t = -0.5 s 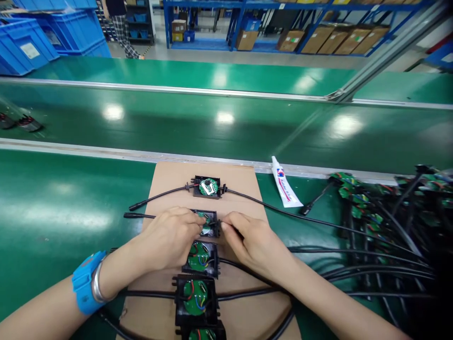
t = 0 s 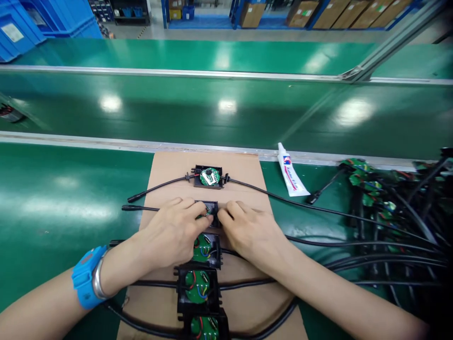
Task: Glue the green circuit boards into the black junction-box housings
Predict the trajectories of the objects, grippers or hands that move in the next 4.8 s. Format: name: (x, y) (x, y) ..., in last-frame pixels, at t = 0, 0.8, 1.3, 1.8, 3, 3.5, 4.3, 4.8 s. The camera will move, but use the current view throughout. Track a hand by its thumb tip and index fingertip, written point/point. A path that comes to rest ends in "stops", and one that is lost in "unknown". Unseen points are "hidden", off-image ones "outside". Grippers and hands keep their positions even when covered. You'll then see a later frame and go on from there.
black junction box with circuit board and cables: (209, 177) (209, 177) (209, 177) (212, 177) (207, 191) (207, 195) stops
left hand: (192, 230)/(210, 223) (193, 228)/(215, 214) (191, 196)/(198, 185) (188, 171)/(186, 172) (193, 186)/(196, 184) (188, 189)/(192, 191) (202, 204)/(207, 203) (199, 206)/(209, 206)
right hand: (227, 220)/(225, 225) (232, 216)/(220, 215) (238, 190)/(233, 184) (243, 182)/(242, 193) (222, 202)/(212, 205) (221, 208)/(212, 209) (228, 213)/(213, 201) (230, 199)/(228, 206)

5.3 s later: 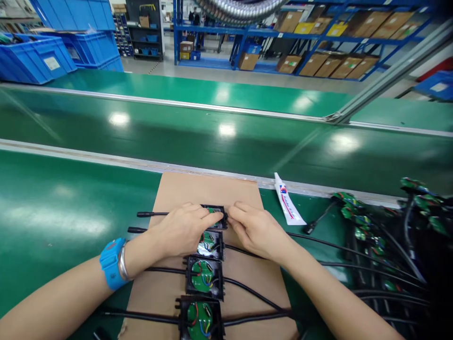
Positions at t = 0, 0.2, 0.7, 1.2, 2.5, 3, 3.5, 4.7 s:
bunch of assembled junction boxes with cables: hidden hidden hidden hidden (205, 242) (157, 296) (149, 155) (98, 193)
left hand: (200, 227)/(219, 218) (202, 227)/(216, 224) (201, 226)/(219, 222) (199, 224)/(217, 219) (161, 261)/(175, 222) unknown
right hand: (235, 218)/(234, 227) (233, 223)/(227, 229) (232, 220)/(226, 222) (231, 220)/(227, 227) (257, 259)/(245, 230) (394, 316)/(354, 276) (378, 85)/(346, 93) unknown

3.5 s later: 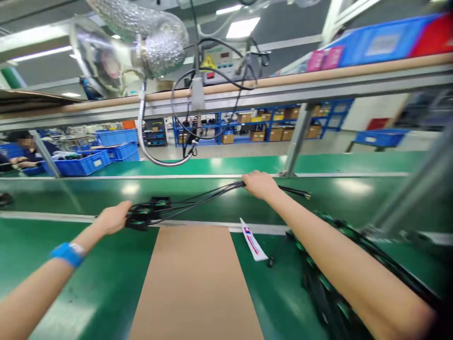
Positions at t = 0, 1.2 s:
bunch of assembled junction boxes with cables: (150, 212) (117, 239)

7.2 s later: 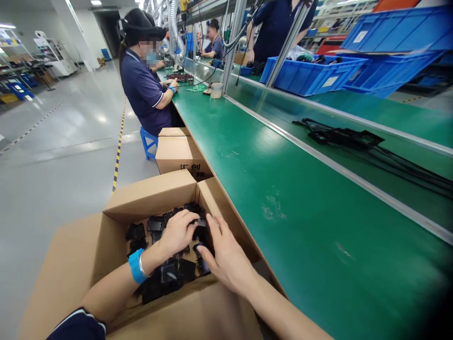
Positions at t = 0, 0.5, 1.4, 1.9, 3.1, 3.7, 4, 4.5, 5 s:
pair of black plastic housings: (199, 227) (394, 337) (362, 297) (349, 282) hidden hidden hidden hidden hidden
left hand: (193, 222)/(198, 220) (388, 328)/(349, 296) (190, 213)/(186, 209) (192, 227)/(192, 220) outside unknown
right hand: (203, 244)/(206, 215) (384, 324)/(369, 308) unknown

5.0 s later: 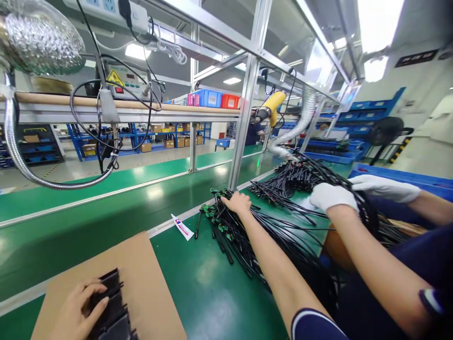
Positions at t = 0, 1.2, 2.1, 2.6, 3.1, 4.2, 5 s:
bunch of green circuit boards with cables: (225, 197) (201, 205) hidden hidden outside outside outside
round green circuit board with cables: hidden hidden hidden hidden hidden outside (105, 301)
left hand: (105, 299)/(105, 294) (211, 207)/(201, 197) outside/(97, 250) unknown
right hand: (217, 199)/(220, 195) (236, 205)/(228, 204) (86, 180)/(102, 209) (84, 305)/(109, 289) (218, 251)/(217, 245) (118, 294)/(123, 294) (124, 284)/(126, 289)

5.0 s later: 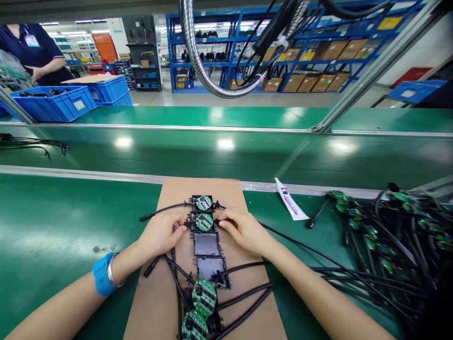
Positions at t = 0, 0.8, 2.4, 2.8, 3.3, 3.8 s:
round green circuit board with cables: (205, 297) (207, 259) (207, 245) stops
round green circuit board with cables: hidden hidden outside outside (215, 338) (221, 316)
left hand: (182, 226)/(182, 229) (189, 248)/(191, 248) (174, 264)/(176, 256) (166, 300)/(170, 300) (166, 304)/(170, 305) (170, 324)/(168, 335)
right hand: (222, 221)/(222, 225) (223, 261)/(222, 251) (233, 324)/(233, 325) (252, 318)/(252, 327) (256, 308)/(258, 320) (263, 308)/(265, 321)

